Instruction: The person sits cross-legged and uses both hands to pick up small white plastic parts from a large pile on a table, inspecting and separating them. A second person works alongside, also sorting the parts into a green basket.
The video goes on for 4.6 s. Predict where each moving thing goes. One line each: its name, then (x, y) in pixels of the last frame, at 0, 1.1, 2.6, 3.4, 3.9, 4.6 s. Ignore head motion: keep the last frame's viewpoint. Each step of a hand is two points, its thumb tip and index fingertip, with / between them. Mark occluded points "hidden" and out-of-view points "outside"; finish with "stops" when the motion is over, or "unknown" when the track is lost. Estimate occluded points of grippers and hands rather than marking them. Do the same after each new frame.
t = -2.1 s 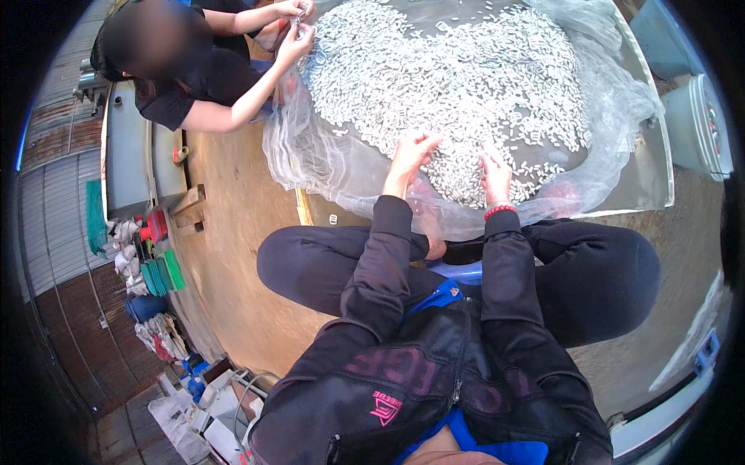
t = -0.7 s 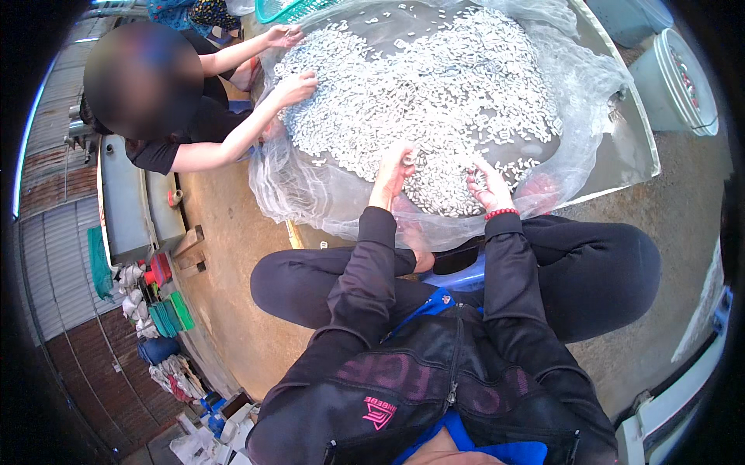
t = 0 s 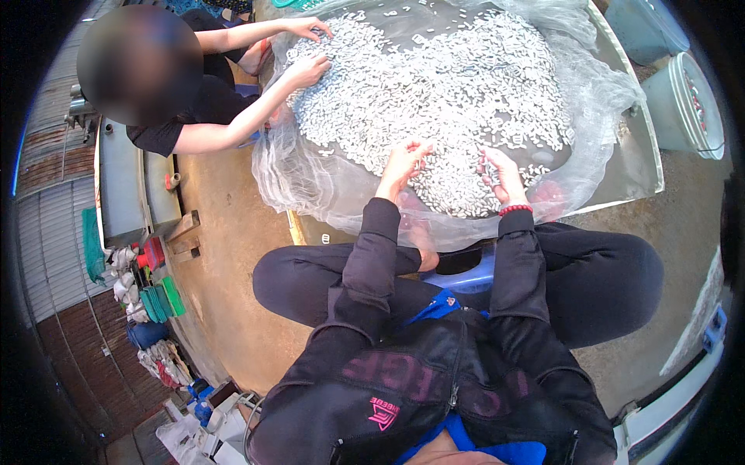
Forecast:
handful of white plastic buckles: (490, 173) (466, 166) (468, 179) (486, 178) (481, 164) (484, 169)
handful of white plastic buckles: (417, 164) (440, 171) hidden hidden hidden hidden
left hand: (431, 148)/(427, 152) (449, 156)/(449, 145) (443, 163)/(442, 150) (488, 149)/(495, 143) (402, 147)/(389, 141) (424, 157)/(401, 137)
right hand: (490, 152)/(485, 150) (458, 156)/(460, 154) (472, 160)/(471, 159) (509, 161)/(494, 150) (490, 145)/(481, 145) (456, 94)/(468, 76)

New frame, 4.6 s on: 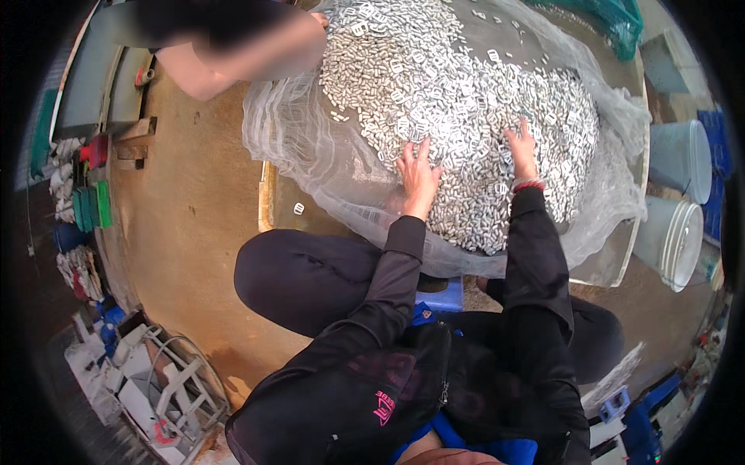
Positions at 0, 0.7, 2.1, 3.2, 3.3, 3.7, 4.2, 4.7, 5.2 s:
handful of white plastic buckles: (489, 207) (488, 211) (482, 194) hidden hidden (514, 210) (515, 209) (515, 209) (508, 211)
left hand: (440, 169)/(427, 139) (444, 168)/(436, 143) (466, 183)/(463, 181) (468, 191)/(469, 181) (460, 182)/(463, 170) (411, 137)/(408, 155) (423, 171)/(414, 170) (428, 151)/(418, 151) (419, 152)/(419, 148)
right hand: (501, 128)/(518, 116) (490, 196)/(509, 185) (481, 187)/(477, 180) (486, 196)/(485, 192) (497, 191)/(497, 189) (524, 194)/(523, 196) (480, 195)/(486, 197) (519, 206)/(520, 191) (471, 186)/(476, 185)

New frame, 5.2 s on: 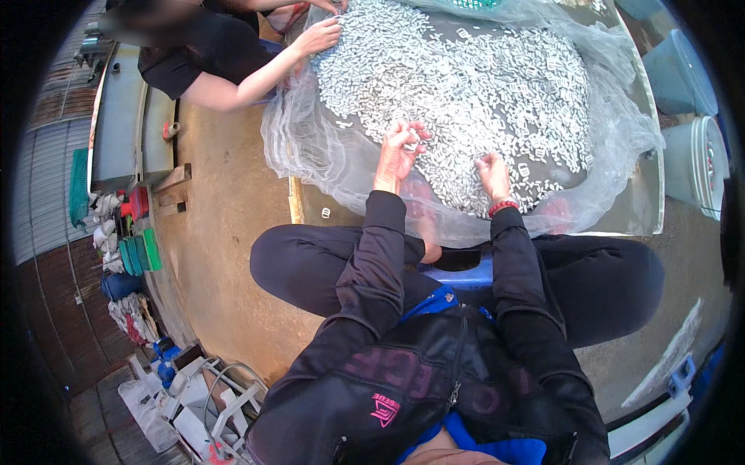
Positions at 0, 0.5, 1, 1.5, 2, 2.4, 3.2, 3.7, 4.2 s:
handful of white plastic buckles: (513, 168) (509, 173) (506, 178) (509, 170) (509, 174) (501, 173) (490, 180) (535, 185) (503, 176)
handful of white plastic buckles: (411, 141) hidden hidden hidden (449, 152) hidden hidden hidden (462, 166)
left hand: (412, 132)/(412, 130) (445, 150)/(438, 151) (471, 143)/(468, 139) (469, 144)/(466, 143) (442, 123)/(456, 135) (490, 170)/(486, 161) (480, 174)/(478, 173) (478, 144)/(482, 137) (466, 141)/(470, 146)
right hand: (480, 160)/(486, 158) (480, 173)/(491, 164) (505, 154)/(501, 155) (508, 160)/(506, 145) (503, 158)/(509, 155) (494, 160)/(498, 158) (484, 169)/(486, 168) (539, 179)/(541, 171) (509, 156)/(499, 152)

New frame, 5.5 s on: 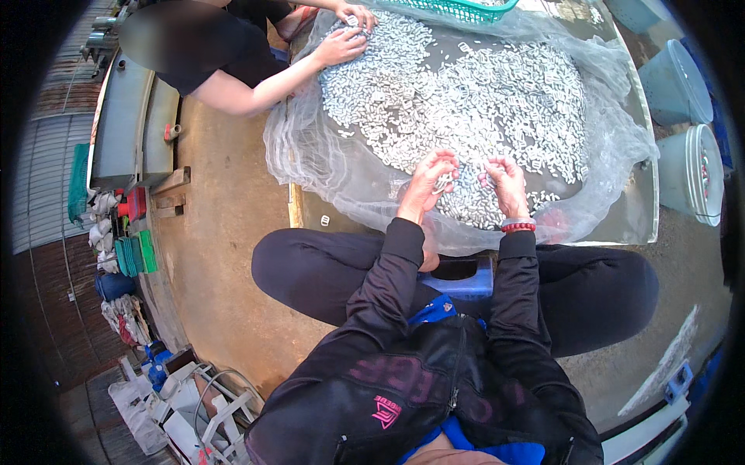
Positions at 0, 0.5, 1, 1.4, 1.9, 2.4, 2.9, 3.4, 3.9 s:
handful of white plastic buckles: (495, 179) (487, 189) (486, 185) (485, 193) (490, 198) (489, 188) (456, 172) outside hidden
left hand: (451, 166)/(453, 157) (472, 160)/(474, 162) (471, 168)/(473, 156) (464, 174)/(465, 163) (473, 173)/(470, 170) (468, 185)/(466, 186) (445, 161)/(462, 158) outside (494, 111)/(504, 77)
right hand: (487, 165)/(486, 158) (483, 175)/(479, 172) (484, 172)/(480, 161) (475, 182)/(473, 177) (479, 189)/(476, 182) (484, 175)/(480, 170) (462, 156)/(464, 150) (527, 158)/(530, 151) (536, 104)/(565, 98)

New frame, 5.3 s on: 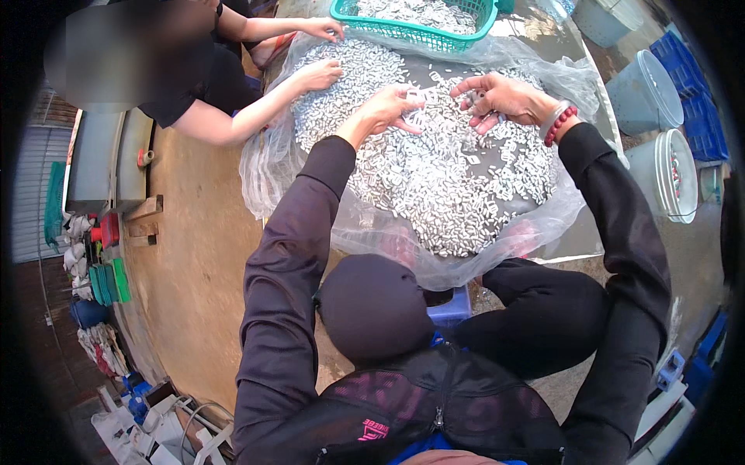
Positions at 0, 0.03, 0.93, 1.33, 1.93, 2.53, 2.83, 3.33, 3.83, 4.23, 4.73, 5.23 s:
handful of white plastic buckles: (475, 100) (478, 100) (482, 163) (488, 169) (483, 173) (478, 177) (479, 171) (492, 174) (491, 192) (496, 191) (502, 190) (509, 188)
handful of white plastic buckles: hidden hidden hidden (399, 126) (404, 128) (409, 130) (412, 131) hidden hidden hidden (419, 147) (412, 146)
left hand: (424, 101)/(427, 100) (427, 104)/(430, 104) (409, 168)/(405, 156) (404, 116)/(409, 120) (418, 117)/(416, 126) (428, 143)/(428, 137) (428, 122)/(429, 128) (443, 143)/(435, 141) (435, 184)/(441, 172) (432, 154)/(421, 151) (437, 138)/(433, 147) (426, 172)/(425, 166)
right hand: (473, 113)/(453, 97) (473, 112)/(454, 95) (492, 160)/(479, 148) (487, 157)/(476, 153) (466, 176)/(462, 161) (476, 173)/(472, 172) (481, 167)/(475, 169) (497, 166)/(492, 167) (483, 181)/(478, 183) (469, 186)/(470, 186) (493, 184)/(492, 181) (504, 180)/(499, 178)

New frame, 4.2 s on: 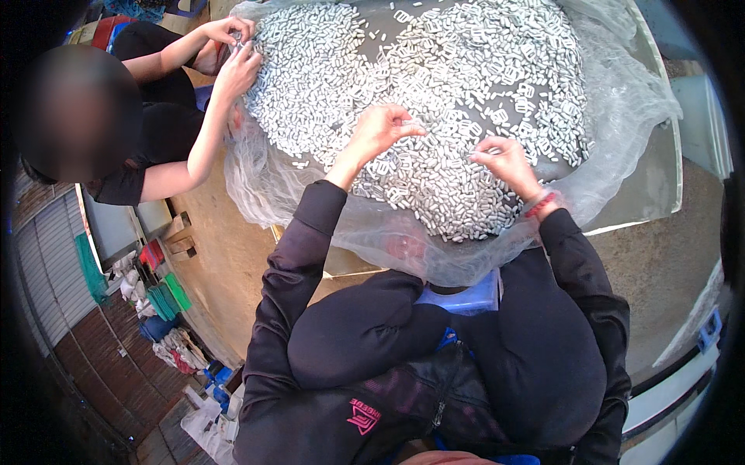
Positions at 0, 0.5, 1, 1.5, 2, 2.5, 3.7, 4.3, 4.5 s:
handful of white plastic buckles: (513, 165) (521, 163) (529, 161) (535, 176) hidden hidden (515, 176) (507, 177) (509, 179)
handful of white plastic buckles: hidden (393, 136) (382, 141) (370, 145) (360, 159) (352, 170) (318, 141) (327, 163) (329, 169)
left hand: (421, 130)/(408, 127) (414, 119)/(413, 129) (418, 154)/(417, 145) (378, 125)/(389, 131) (394, 138)/(386, 136) (368, 160)/(362, 159) (310, 129)/(330, 116) (370, 141)/(364, 137) (332, 158)/(336, 157)
right hand: (478, 158)/(480, 157) (508, 157)/(506, 151) (521, 152)/(514, 148) (535, 158)/(530, 171) (486, 179)/(488, 169) (486, 171)/(494, 184) (512, 153)/(502, 168) (493, 157)/(480, 159) (497, 159)/(485, 161)

